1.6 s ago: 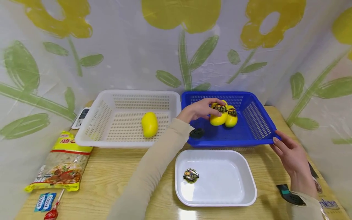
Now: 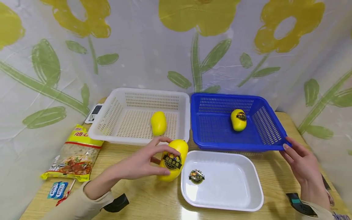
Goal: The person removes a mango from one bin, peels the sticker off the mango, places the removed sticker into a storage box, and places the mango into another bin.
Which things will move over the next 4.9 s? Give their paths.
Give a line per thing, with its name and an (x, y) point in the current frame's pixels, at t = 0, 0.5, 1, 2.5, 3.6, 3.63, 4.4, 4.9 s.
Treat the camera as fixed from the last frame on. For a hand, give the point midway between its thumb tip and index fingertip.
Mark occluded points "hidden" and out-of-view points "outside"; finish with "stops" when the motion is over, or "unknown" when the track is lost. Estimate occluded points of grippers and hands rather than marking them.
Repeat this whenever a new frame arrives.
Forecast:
yellow mango: (173, 160) (156, 180) (158, 172) stops
round black and gold sticker: (172, 161) (157, 180) (160, 171) (162, 167) stops
left hand: (171, 162) (157, 181) (161, 171) (161, 165) stops
right hand: (278, 141) (279, 141) (279, 141) (233, 132) (161, 161) (161, 161) (159, 164) (159, 164)

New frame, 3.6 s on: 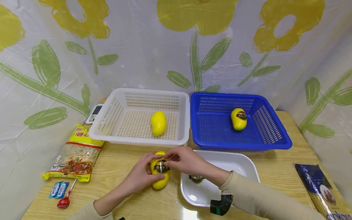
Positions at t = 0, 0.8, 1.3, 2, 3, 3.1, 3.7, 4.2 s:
round black and gold sticker: (161, 166) (160, 168) (159, 167) (160, 167) (169, 157) (184, 150) (225, 162) (220, 178)
right hand: (161, 161) (159, 164) (159, 164) (157, 165) (167, 153) (182, 149) (221, 160) (215, 174)

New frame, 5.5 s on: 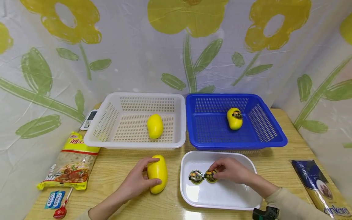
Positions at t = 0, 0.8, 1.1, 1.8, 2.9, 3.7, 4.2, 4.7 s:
yellow mango: (157, 174) (157, 174) (158, 174) (157, 174) (155, 171) (155, 171) (155, 171) (150, 172)
left hand: (157, 168) (157, 168) (157, 168) (158, 168) (147, 167) (89, 134) stops
right hand: (207, 172) (207, 174) (207, 175) (206, 175) (181, 161) (166, 159) (153, 167) (145, 169)

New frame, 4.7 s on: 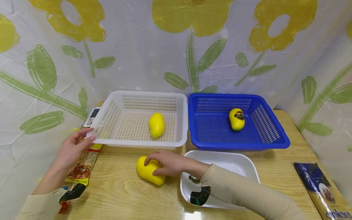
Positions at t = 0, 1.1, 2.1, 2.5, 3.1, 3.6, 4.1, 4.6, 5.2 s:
yellow mango: (151, 170) (149, 171) (176, 175) (193, 133) (184, 109) (168, 117) (165, 124) (159, 123) (159, 126)
white plastic tray: (221, 180) (221, 180) (232, 180) stops
right hand: (146, 168) (142, 169) (173, 177) (189, 129) (177, 103) (160, 109) (155, 118) (151, 117) (152, 120)

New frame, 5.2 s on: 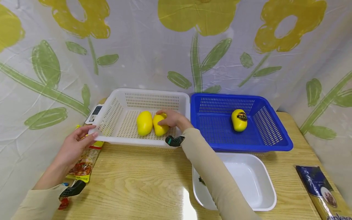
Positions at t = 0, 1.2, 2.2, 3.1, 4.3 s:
left hand: (95, 130) (96, 130) (107, 102) (169, 88) (234, 105)
right hand: (154, 118) (186, 128) (281, 139) (277, 138) (277, 137)

